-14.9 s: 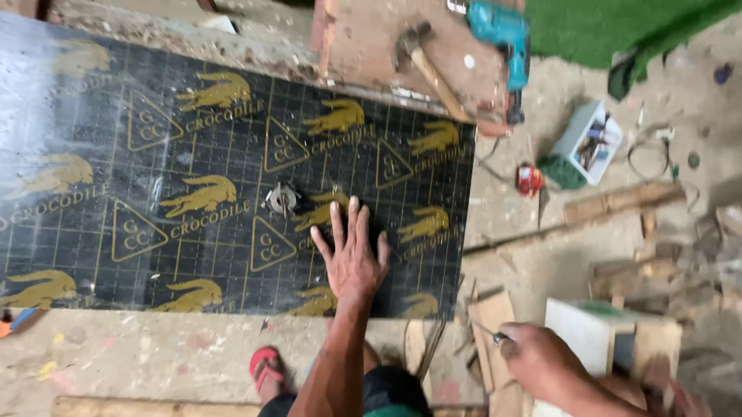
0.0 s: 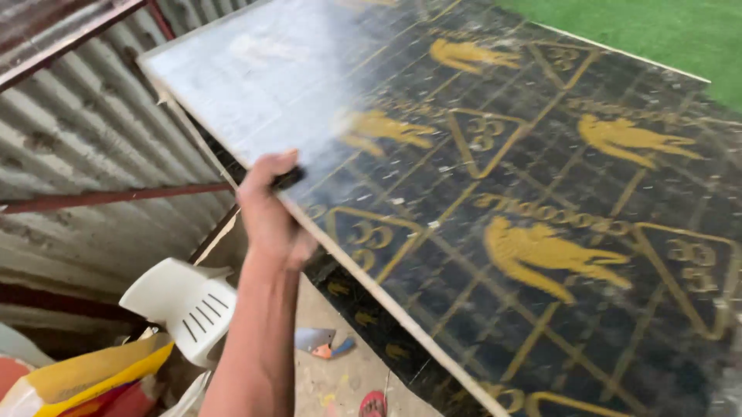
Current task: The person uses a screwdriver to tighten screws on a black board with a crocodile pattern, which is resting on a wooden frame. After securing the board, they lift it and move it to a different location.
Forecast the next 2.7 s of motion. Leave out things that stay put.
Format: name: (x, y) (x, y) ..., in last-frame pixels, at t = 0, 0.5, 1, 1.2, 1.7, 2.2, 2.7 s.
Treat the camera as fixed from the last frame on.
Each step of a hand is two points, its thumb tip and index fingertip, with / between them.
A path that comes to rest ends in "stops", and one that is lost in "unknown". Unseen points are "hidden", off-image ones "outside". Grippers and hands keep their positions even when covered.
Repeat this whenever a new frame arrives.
black crocodile-pattern board cabinet: (475, 197) (519, 239) (581, 237) (589, 252) (614, 266) (586, 257) (611, 261)
left hand: (295, 157)/(309, 145) (389, 392)/(381, 347) (542, 396)/(490, 346) (551, 355)/(457, 335) (453, 333)/outside (363, 342)/(355, 385) (482, 343)/outside

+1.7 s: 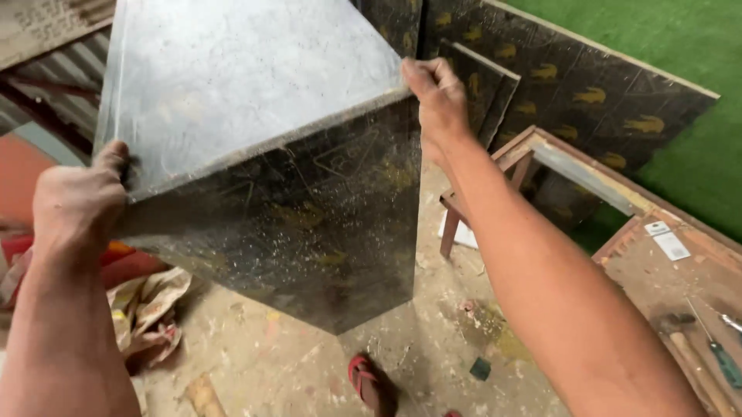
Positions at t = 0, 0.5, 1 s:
left hand: (122, 144)/(109, 204) (103, 149)/(99, 175) (121, 146)/(123, 193)
right hand: (406, 68)/(412, 77) (415, 67)/(427, 62) (385, 57)/(389, 69)

